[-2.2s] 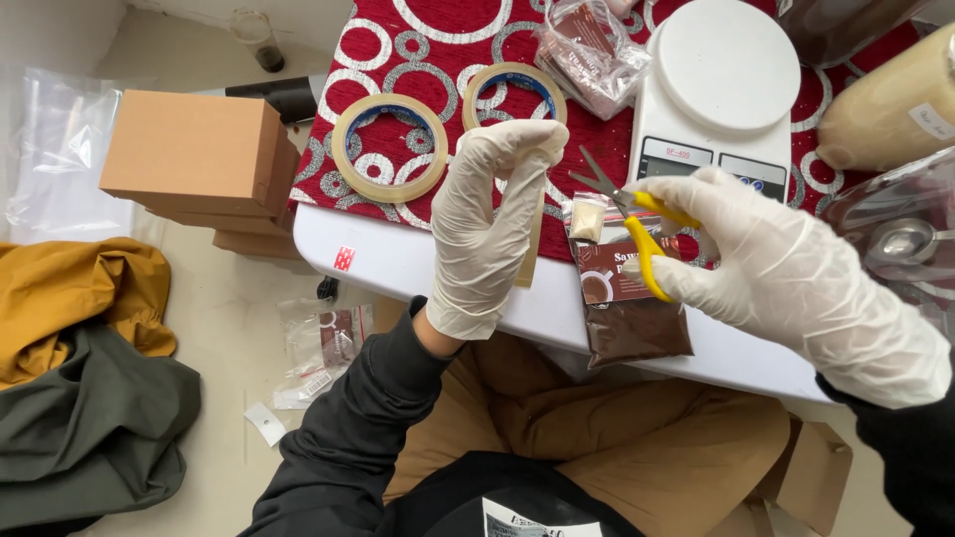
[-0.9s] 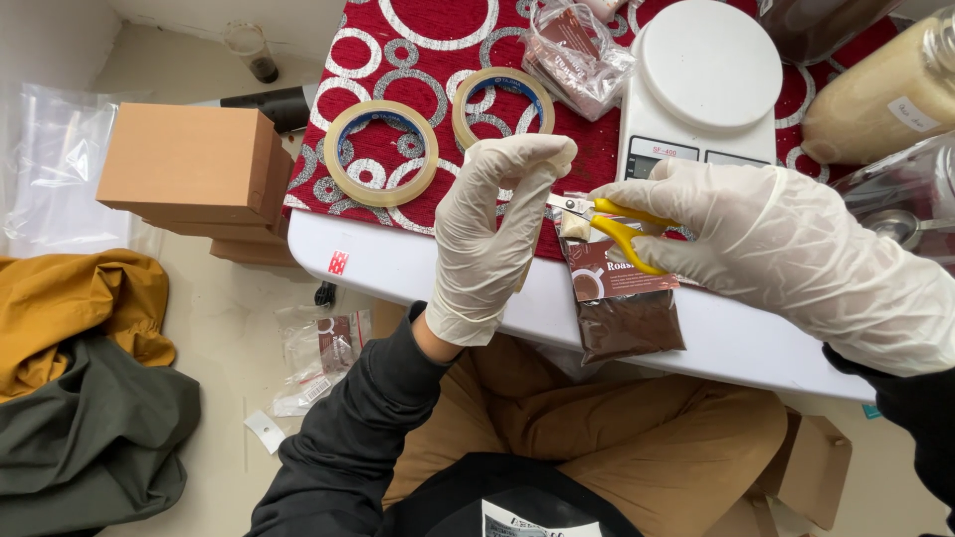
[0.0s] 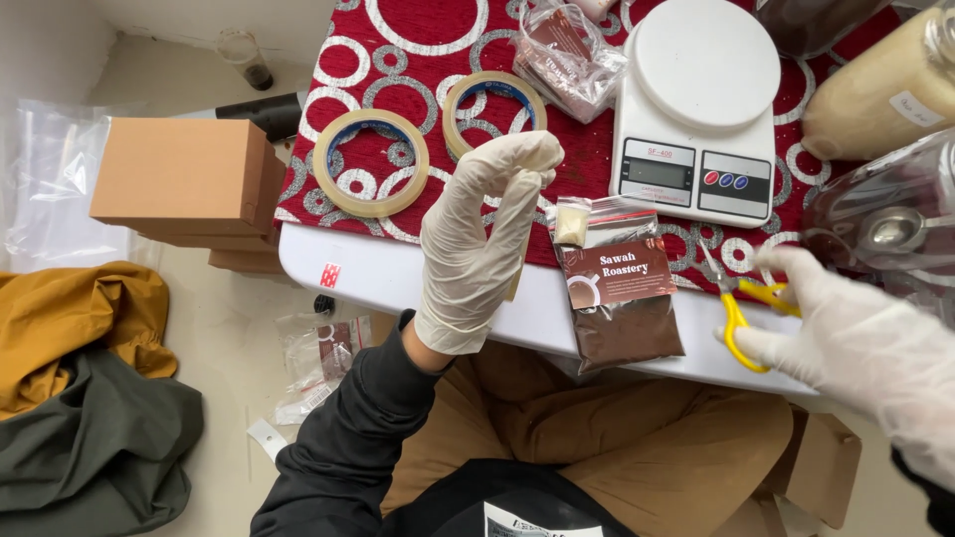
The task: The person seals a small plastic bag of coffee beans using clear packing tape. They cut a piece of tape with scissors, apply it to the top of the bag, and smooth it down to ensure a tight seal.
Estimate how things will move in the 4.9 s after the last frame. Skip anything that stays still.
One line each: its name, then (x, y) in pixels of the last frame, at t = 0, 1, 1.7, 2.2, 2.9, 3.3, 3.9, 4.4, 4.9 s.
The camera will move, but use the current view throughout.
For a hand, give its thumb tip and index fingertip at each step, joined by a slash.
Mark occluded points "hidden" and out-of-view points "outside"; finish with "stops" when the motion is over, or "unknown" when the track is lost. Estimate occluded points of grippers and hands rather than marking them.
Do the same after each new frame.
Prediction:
clear tape roll with red core: (515, 272) (507, 267) (513, 270) (506, 272) (525, 237) (532, 251) (458, 232) stops
small piece of clear tape: hidden (533, 174) (537, 186) (543, 196) (656, 141) (674, 215) (665, 271) (678, 296) (651, 296)
left hand: (530, 180)/(537, 144) (517, 185)/(525, 147) (528, 182)/(539, 142) (540, 198)/(537, 148) (590, 298)/(553, 121) (592, 306)/(553, 131) (625, 301)/(622, 232) (658, 282)/(683, 277) (637, 295)/(645, 276)
right hand: (734, 335)/(759, 265) (578, 222)/(588, 155) (545, 208)/(545, 184) (560, 199)/(556, 201) (660, 131)/(674, 142) (673, 219)/(659, 221) (674, 277)/(655, 283) (677, 305)/(622, 278) (662, 317)/(626, 292)

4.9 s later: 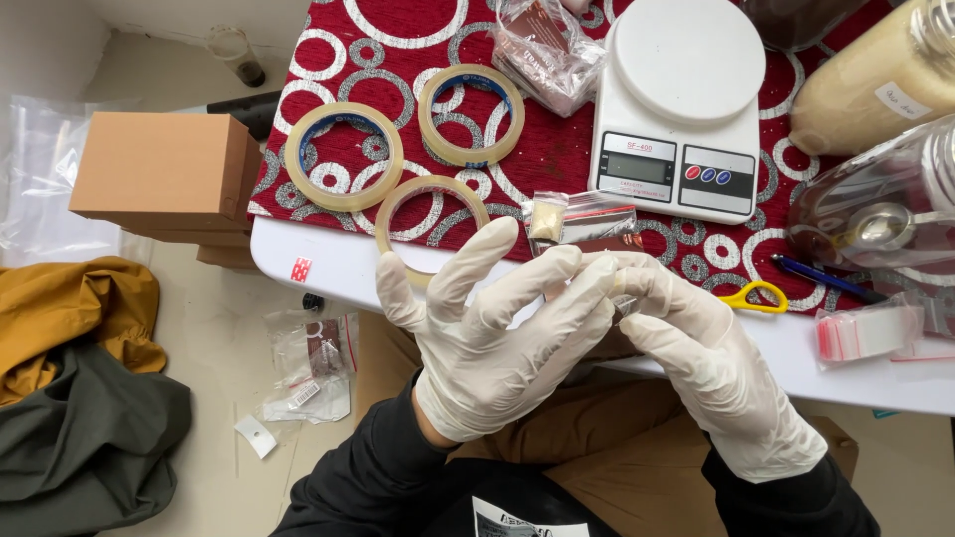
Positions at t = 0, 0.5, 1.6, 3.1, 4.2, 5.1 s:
labelled coffee bag with small sachet: (594, 268) (594, 268) (590, 278) (644, 282) (629, 288) (625, 289)
small piece of clear tape: (618, 298) (594, 308) (553, 183) (659, 229) (644, 223) (644, 216)
left hand: (604, 297)/(608, 277) (588, 299)/(585, 285) (570, 327)/(559, 286) (644, 247)/(654, 208) (628, 238)/(637, 227) (624, 237)/(630, 225)
right hand: (630, 320)/(596, 294) (606, 335)/(565, 303) (570, 189)/(548, 119) (680, 221)/(708, 129) (651, 230)/(693, 139) (653, 221)/(694, 142)

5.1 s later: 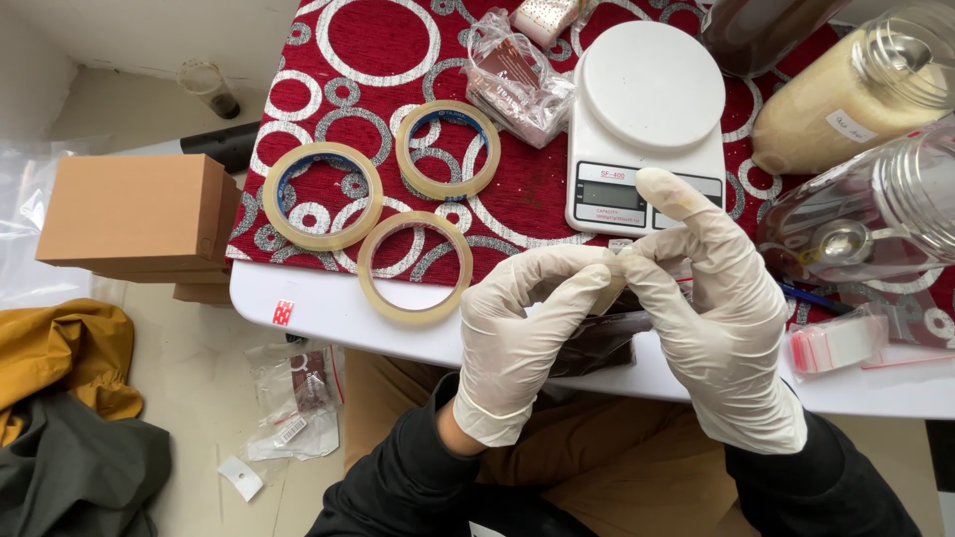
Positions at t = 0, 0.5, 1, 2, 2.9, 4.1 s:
small piece of clear tape: (618, 251) (642, 249) hidden hidden hidden hidden
left hand: (600, 272)/(605, 260) (599, 275)/(599, 260) (603, 265)/(602, 256) (591, 263)/(575, 243) (591, 274)/(582, 247) (582, 262)/(582, 248)
right hand: (627, 255)/(660, 180) (663, 252)/(704, 165) (691, 218)/(633, 173) (628, 248)/(572, 189) (601, 262)/(563, 199) (604, 258)/(577, 175)

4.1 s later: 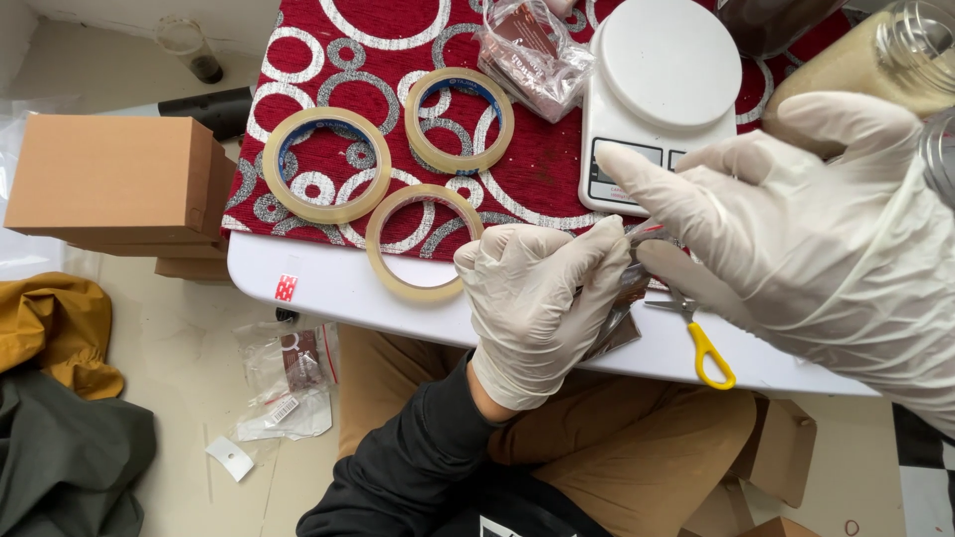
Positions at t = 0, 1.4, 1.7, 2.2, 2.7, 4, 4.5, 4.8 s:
left hand: (613, 239)/(616, 224) (612, 236)/(614, 222) (613, 237)/(613, 224) (609, 238)/(604, 228) (595, 228)/(588, 222) (597, 224)/(603, 216) (609, 232)/(611, 220) (607, 231)/(612, 219)
right hand: (632, 236)/(616, 146) (667, 216)/(581, 162) (650, 223)/(586, 162) (642, 227)/(570, 177) (634, 288)/(573, 184) (672, 215)/(623, 165) (618, 176)/(579, 124) (621, 203)/(577, 134)

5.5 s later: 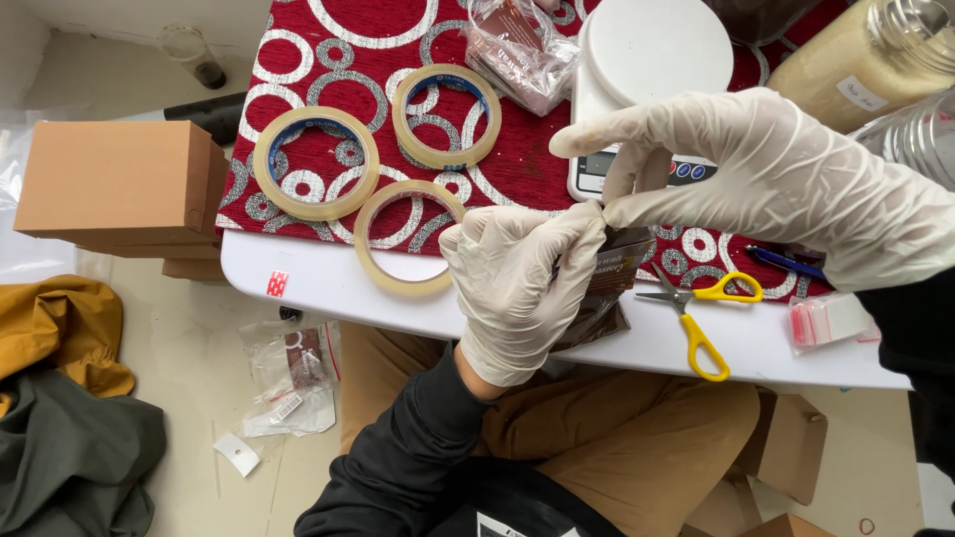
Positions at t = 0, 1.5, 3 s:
labelled coffee bag with small sachet: (609, 280) (580, 269) (604, 278)
left hand: (588, 220)/(590, 206) (617, 247)/(561, 201) (597, 276)/(573, 189)
right hand: (614, 228)/(566, 150) (589, 183)/(561, 135) (641, 189)/(602, 145)

